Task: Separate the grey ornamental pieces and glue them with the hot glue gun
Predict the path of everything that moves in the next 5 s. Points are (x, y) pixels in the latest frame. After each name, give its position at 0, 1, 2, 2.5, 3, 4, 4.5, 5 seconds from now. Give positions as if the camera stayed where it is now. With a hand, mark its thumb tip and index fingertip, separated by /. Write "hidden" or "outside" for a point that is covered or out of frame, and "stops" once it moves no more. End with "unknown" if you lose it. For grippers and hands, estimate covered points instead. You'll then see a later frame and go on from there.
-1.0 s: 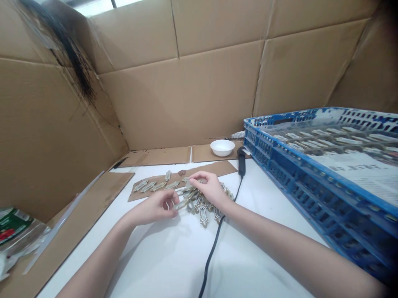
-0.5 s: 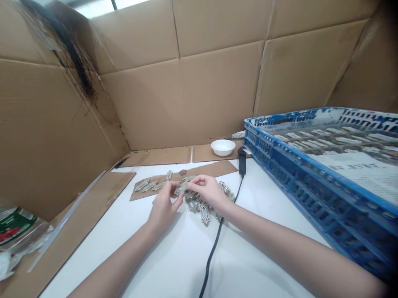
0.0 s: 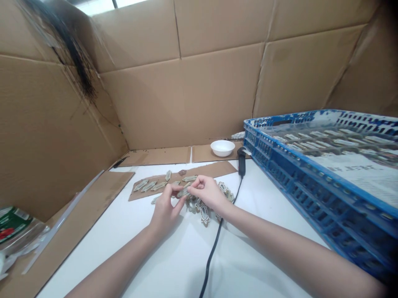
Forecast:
grey ornamental piece: (182, 193) (178, 170) (199, 169) stops
grey ornamental piece: hidden hidden hidden hidden hidden (208, 205) (216, 208) (220, 203)
left hand: (184, 197)/(181, 191) (178, 169)/(176, 167) (188, 180)/(188, 180) (190, 185)/(188, 189) (189, 176)/(187, 180) (211, 209)/(211, 204) (213, 214)/(215, 209) (210, 205)/(210, 201)
right hand: (189, 189)/(195, 189) (223, 190)/(222, 194) (240, 194)/(233, 191) (248, 185)/(249, 189) (251, 183)/(254, 188) (229, 204)/(231, 203) (227, 207)/(225, 206) (223, 209)/(230, 201)

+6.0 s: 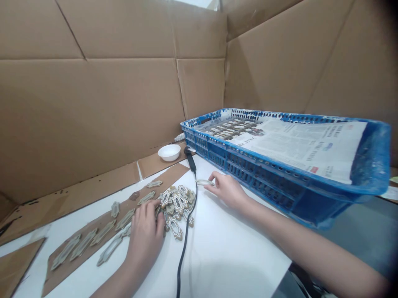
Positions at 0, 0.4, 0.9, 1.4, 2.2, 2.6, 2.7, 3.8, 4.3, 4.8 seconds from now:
grey ornamental piece: (205, 183) (172, 174) stops
grey ornamental piece: hidden hidden hidden hidden hidden (166, 211) (168, 209) (174, 213) (174, 212) (198, 178)
left hand: (160, 213)/(161, 206) (161, 211)/(165, 204) (152, 202)/(154, 198) (150, 203)/(152, 198) (160, 217)/(170, 198) (158, 217)/(166, 212) (159, 218)/(168, 212) (171, 220)/(172, 210) (172, 220)/(171, 211) (158, 209)/(158, 204)
right hand: (206, 186)/(210, 184) (174, 177)/(177, 173) (186, 185)/(181, 182) (197, 191)/(192, 184) (195, 179)/(196, 181) (193, 178)/(189, 181) (192, 180)/(189, 183) (178, 211)/(184, 212) (178, 211)/(183, 204) (200, 184)/(203, 179)

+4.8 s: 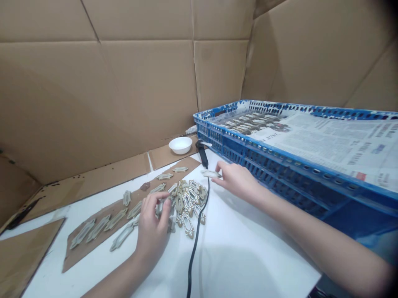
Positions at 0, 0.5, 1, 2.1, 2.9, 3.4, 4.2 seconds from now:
grey ornamental piece: (211, 174) (220, 180) stops
left hand: (169, 203)/(169, 198) (175, 211)/(179, 208) (195, 232)/(199, 237) (198, 228)/(196, 235) (170, 200)/(173, 210) (169, 202)/(172, 216) (169, 198)/(174, 212)
right hand: (212, 181)/(216, 175) (211, 172)/(215, 177) (195, 231)/(183, 240) (191, 185)/(186, 202) (173, 157)/(163, 177) (168, 145)/(172, 144) (177, 142)/(179, 140)

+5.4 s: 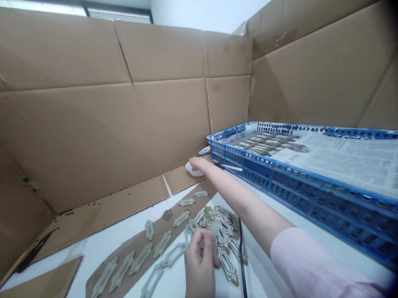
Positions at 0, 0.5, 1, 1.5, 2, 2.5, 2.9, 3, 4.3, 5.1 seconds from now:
small white cotton wad: hidden hidden hidden (198, 190) (209, 226) (220, 236) (217, 234) (217, 233) (225, 241) (228, 224)
left hand: (208, 231)/(214, 248) (208, 230)/(214, 248) (207, 231)/(212, 249) (191, 226)/(195, 240) (208, 234)/(208, 253) (220, 236)/(216, 258) (221, 241)/(220, 261) (222, 243)/(221, 262) (219, 245)/(219, 241) (201, 231)/(201, 234)

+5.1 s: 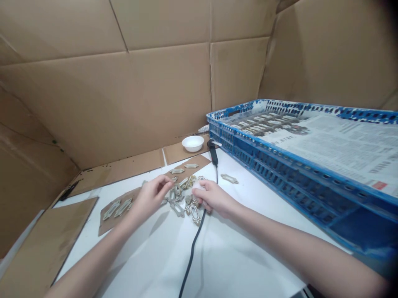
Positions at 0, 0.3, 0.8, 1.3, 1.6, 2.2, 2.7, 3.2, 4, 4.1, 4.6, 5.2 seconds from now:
grey ornamental piece: (177, 209) (177, 209) (175, 199) (183, 196) (185, 195) (175, 202) (165, 226) stops
grey ornamental piece: hidden hidden hidden hidden hidden hidden hidden (170, 196) (167, 188) (170, 189) (184, 193) (182, 195)
small white cotton wad: (198, 186) (198, 185) (198, 185) (198, 190) (197, 190) (203, 179) (204, 178) (205, 175) (205, 176) (204, 178) (199, 188) (197, 193)
left hand: (173, 187)/(175, 190) (170, 209)/(181, 205) (174, 203)/(175, 200) (185, 198)/(184, 192) (184, 195)/(184, 193) (172, 201)/(174, 201) (161, 214)/(167, 218) (171, 200)/(176, 188) (161, 193)/(167, 185) (163, 194)/(170, 187) (181, 197)/(184, 190) (184, 199)/(186, 193)
right hand: (193, 193)/(197, 195) (193, 192)/(198, 194) (194, 193)/(197, 194) (193, 194)/(197, 196) (191, 194)/(196, 197) (196, 183)/(201, 186) (198, 182)/(203, 184) (199, 178)/(204, 181) (198, 180)/(202, 183) (197, 181)/(202, 184) (194, 193)/(197, 195) (190, 197)/(194, 200)

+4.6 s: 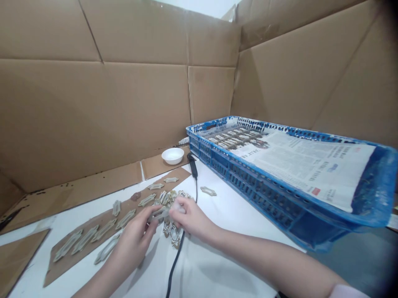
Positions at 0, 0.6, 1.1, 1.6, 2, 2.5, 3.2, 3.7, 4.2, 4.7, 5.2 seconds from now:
grey ornamental piece: (161, 214) (159, 217) (160, 218) (160, 216) (145, 206) (36, 282) (39, 287) (41, 290) stops
small white cotton wad: (177, 207) (176, 212) (174, 215) (177, 209) (184, 198) (188, 199) (203, 192) (208, 186) (204, 190) (191, 219) (190, 218)
left hand: (159, 219)/(162, 209) (161, 221)/(165, 213) (163, 221)/(166, 223) (159, 219)/(163, 224) (145, 206)/(146, 214) (42, 280)/(51, 268) (111, 266)/(117, 260) outside/(216, 285) outside/(227, 295) (175, 226)/(173, 228) (179, 230)/(178, 237)
right hand: (172, 213)/(175, 215) (169, 218)/(173, 220) (166, 221)/(170, 225) (169, 214)/(175, 217) (175, 200)/(181, 205) (178, 201)/(186, 205) (196, 195)/(202, 199) (201, 188)/(205, 193) (198, 194)/(199, 198) (185, 227)/(191, 232) (184, 223)/(188, 227)

